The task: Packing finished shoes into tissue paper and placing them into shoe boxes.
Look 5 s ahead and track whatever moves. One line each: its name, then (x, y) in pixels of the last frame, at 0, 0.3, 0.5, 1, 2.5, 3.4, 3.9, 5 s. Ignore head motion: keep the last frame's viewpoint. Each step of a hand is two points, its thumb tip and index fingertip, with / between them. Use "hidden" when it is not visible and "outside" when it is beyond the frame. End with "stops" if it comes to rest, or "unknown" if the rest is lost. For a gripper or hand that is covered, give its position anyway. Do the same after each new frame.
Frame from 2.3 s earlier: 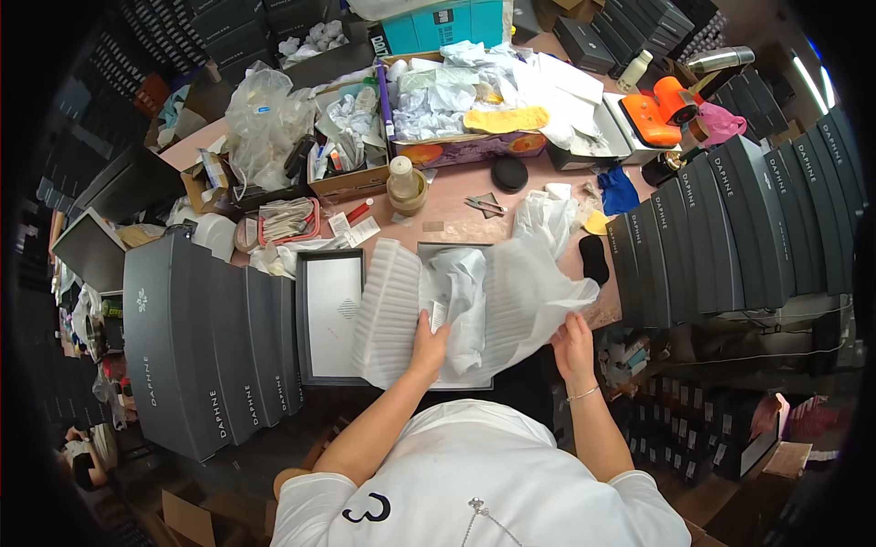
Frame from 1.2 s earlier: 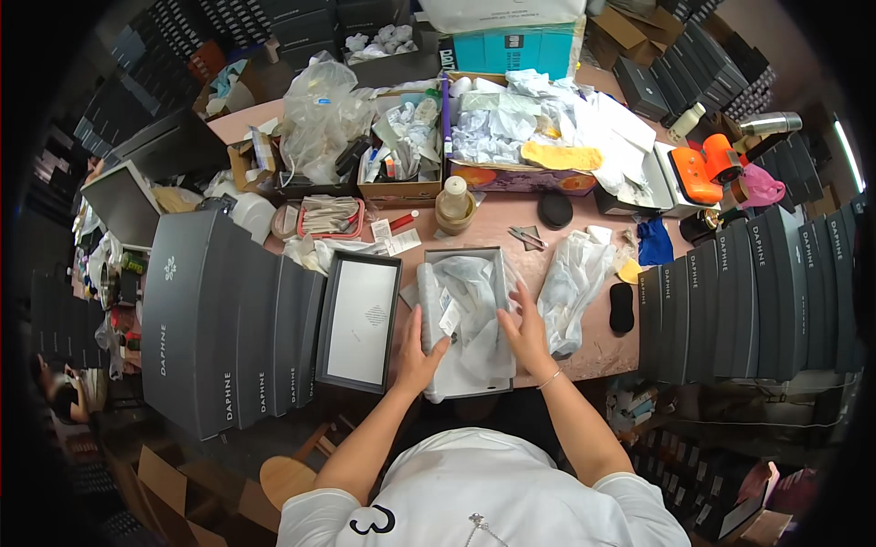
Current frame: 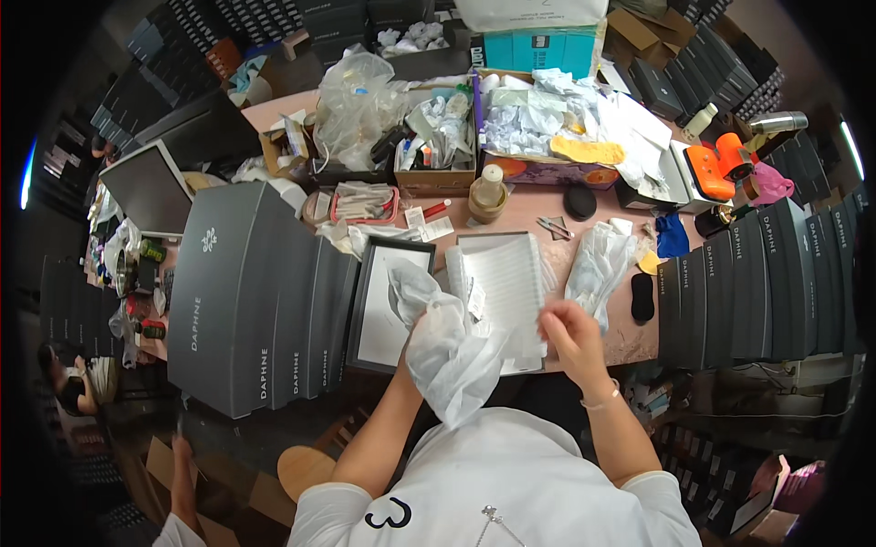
black pointed high-heel shoe: hidden hidden hidden (521, 306) (472, 366) (450, 343) (442, 336) (448, 390)
white translucent shoe bag: (446, 345) (458, 324) (481, 327) (407, 318) (383, 270) stops
crumpled tissue ball: hidden hidden hidden hidden (457, 343) (486, 291) stops
left hand: (431, 308)/(451, 306) (439, 303)/(442, 291) (390, 313)/(451, 289) (226, 267)/(277, 281) (435, 341)/(476, 349) (414, 321)/(454, 325) (404, 322)/(446, 325) (427, 328)/(427, 312)
right hand: (543, 320)/(538, 317) (484, 362)/(479, 342) (502, 374)/(498, 332) (537, 331)/(541, 290) (469, 352)/(480, 343) (495, 301)/(500, 294) (508, 297)/(514, 271) (487, 361)/(486, 376)

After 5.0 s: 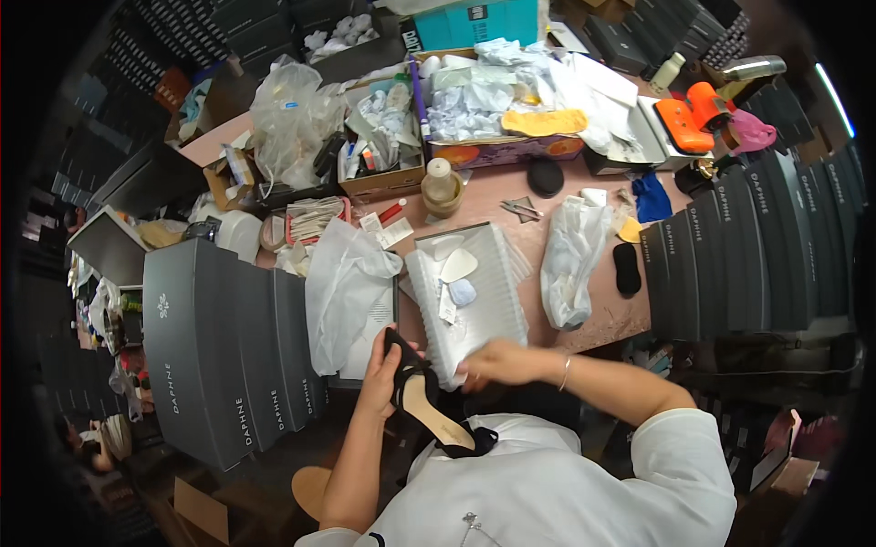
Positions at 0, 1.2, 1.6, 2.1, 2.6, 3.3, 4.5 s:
black pointed high-heel shoe: (428, 403) (448, 394) (444, 405) (462, 379) (431, 358) (421, 356) (436, 356)
crumpled tissue ball: (461, 291) (461, 291) (461, 291) (461, 291) (461, 291) (461, 291) (434, 334)
white toe-shaping insert: (458, 264) (458, 264) (458, 264) (472, 243) (451, 277) (414, 337) hidden
left hand: (395, 345)/(395, 326) (405, 347)/(441, 347) (406, 340)/(430, 352) (434, 365)/(473, 355) (418, 350)/(437, 341) (396, 336)/(430, 339) (413, 337)/(441, 338)
right hand: (462, 370)/(465, 383) (408, 379)/(425, 364) (409, 395)/(419, 373) (476, 266)/(472, 258) (424, 360)/(425, 347) (471, 253)/(462, 235) (448, 354)/(430, 339)

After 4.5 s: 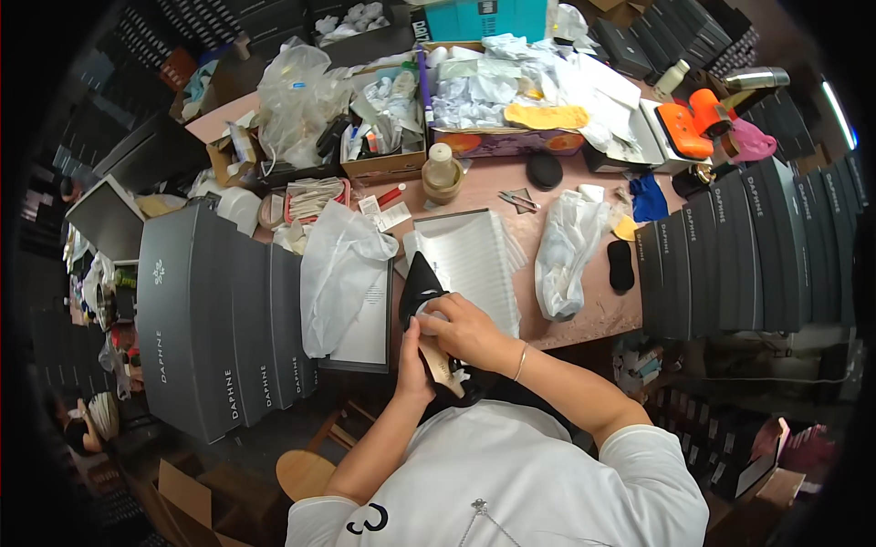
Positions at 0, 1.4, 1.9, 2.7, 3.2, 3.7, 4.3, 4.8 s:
black pointed high-heel shoe: (433, 335) (343, 262) stops
black pointed high-heel shoe: hidden hidden (469, 338) (509, 291) (431, 350) (423, 342) (416, 334) (425, 331)
white translucent shoe bag: (568, 253) (471, 297) (405, 366) (493, 251) stops
crumpled tissue ball: hidden hidden hidden (554, 298) (435, 330) (420, 317) (412, 307) (423, 299)
left hand: (410, 315)/(438, 319) (428, 312)/(437, 302) (354, 297)/(395, 307) (447, 294)/(447, 249) (401, 311)/(451, 324) (385, 313)/(427, 313) (383, 313)/(426, 310) (389, 307)/(433, 307)
right hand: (444, 334)/(428, 317) (505, 313)/(512, 277) (487, 353)/(488, 317) (572, 308)/(567, 306) (457, 329)/(459, 302) (443, 330)/(447, 319) (437, 321)/(442, 308) (430, 316)/(436, 312)

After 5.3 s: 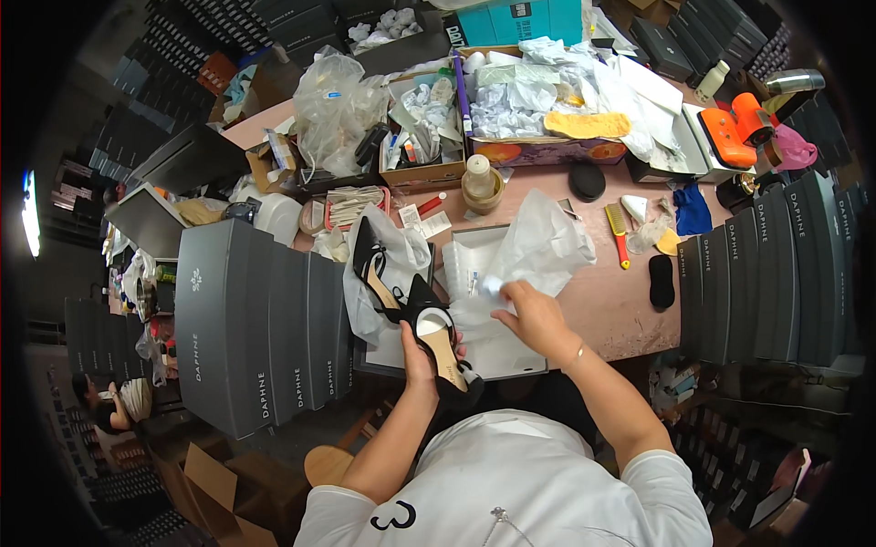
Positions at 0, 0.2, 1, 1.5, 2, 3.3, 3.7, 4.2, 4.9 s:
black pointed high-heel shoe: (438, 342) (457, 354) (436, 363) (442, 341) (440, 367) (453, 362) (437, 359) (436, 364) (451, 352)
crumpled tissue ball: (493, 287) (470, 259) (470, 259) (470, 259) (470, 259) (470, 259) (470, 259) (479, 252) (445, 347)
white toe-shaping insert: (433, 323) (443, 326) (427, 345) hidden hidden (434, 340) (428, 341) (427, 342) (440, 329)
left hand: (401, 321)/(449, 326) (413, 327)/(458, 325) (394, 339)/(436, 337) (412, 326)/(441, 314) (399, 305)/(415, 310) (432, 348)/(457, 339) (412, 341)/(450, 340) (416, 347)/(451, 351) (433, 338)/(465, 342)
right hand: (485, 325)/(496, 308) (453, 328)/(463, 320) (453, 355)/(451, 344) (410, 326)/(428, 325) (395, 360)/(418, 350) (452, 339)/(452, 329) (477, 305)/(467, 287) (474, 274)/(475, 244) (455, 355)/(455, 334)

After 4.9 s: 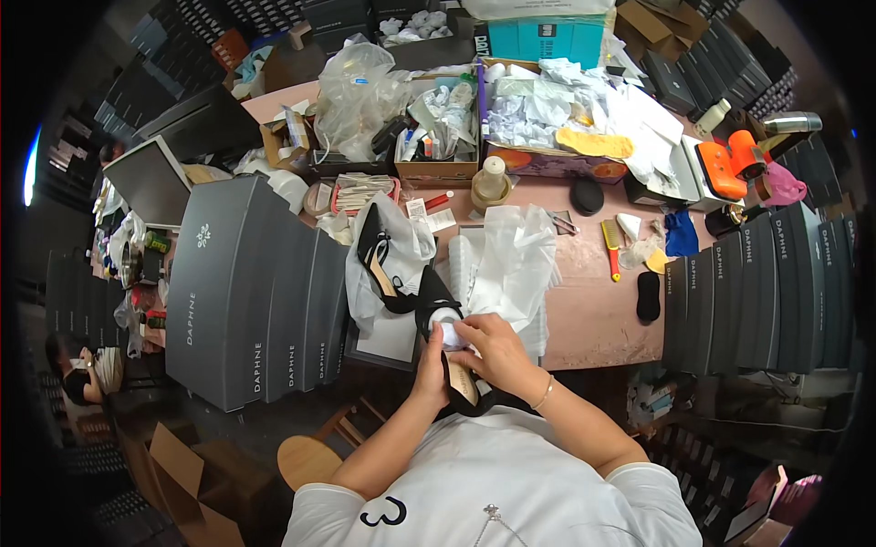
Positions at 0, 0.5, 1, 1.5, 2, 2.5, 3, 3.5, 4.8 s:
black pointed high-heel shoe: (381, 263) (381, 263) (378, 261) (387, 259) (406, 294) (490, 289) (543, 264) (480, 300) (407, 279)
black pointed high-heel shoe: (449, 342) (473, 357) (498, 317) (491, 318) (504, 277) (497, 317) (497, 317) (497, 317) (497, 298)
black oblong polishing sponge: (647, 297) (647, 297) (647, 297) (647, 297) (647, 297) (649, 285) (595, 194) (517, 283) (558, 313)
left hand: (435, 325)/(464, 333) (447, 334)/(492, 345) (380, 292)/(390, 282) (393, 267)/(396, 259) (412, 295)/(422, 287) (485, 281)/(487, 287) (544, 285)/(534, 278) (482, 316)/(484, 304) (490, 297)/(496, 286)
right hand: (457, 343)/(459, 321) (469, 334)/(473, 276) (499, 321)/(489, 305) (500, 335)/(486, 328) (511, 310)/(508, 305) (628, 295)/(647, 280) (594, 209)/(598, 190) (532, 317)/(523, 288) (568, 310)/(562, 297)

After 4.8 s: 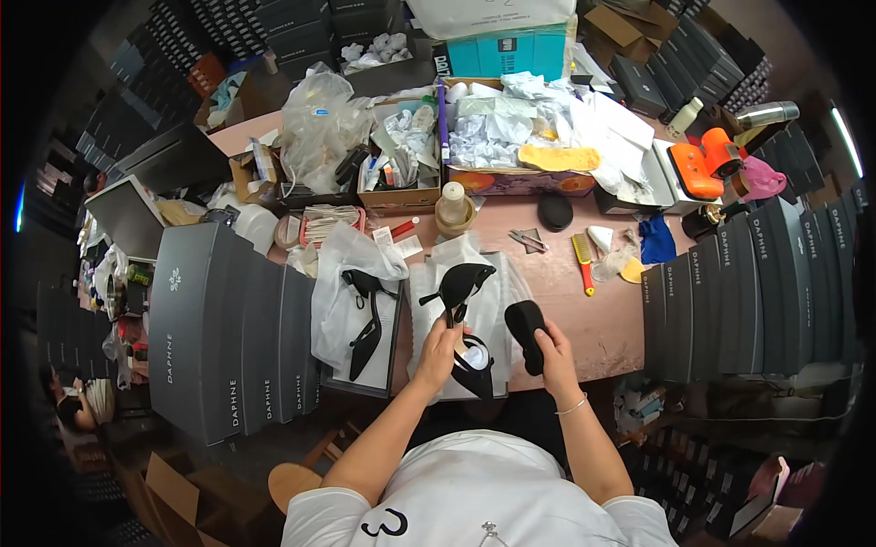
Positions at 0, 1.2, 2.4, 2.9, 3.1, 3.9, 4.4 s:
black pointed high-heel shoe: (463, 325) (457, 355) (447, 353) (475, 344) (478, 361) (397, 399) (408, 361)
black oblong polishing sponge: (527, 335) (505, 323) (525, 287) (553, 307) stops
left hand: (456, 325)/(463, 312) (441, 333)/(461, 342) (424, 374)/(429, 350) (460, 372)/(458, 345) (446, 373)/(432, 335) (324, 361)/(348, 336) (343, 314)/(378, 308)
right hand: (537, 331)/(531, 318) (538, 323)/(530, 302) (531, 321)/(519, 303) (521, 326)/(504, 306) (512, 359)/(485, 349) (495, 408)/(464, 394) (431, 439)/(460, 372)

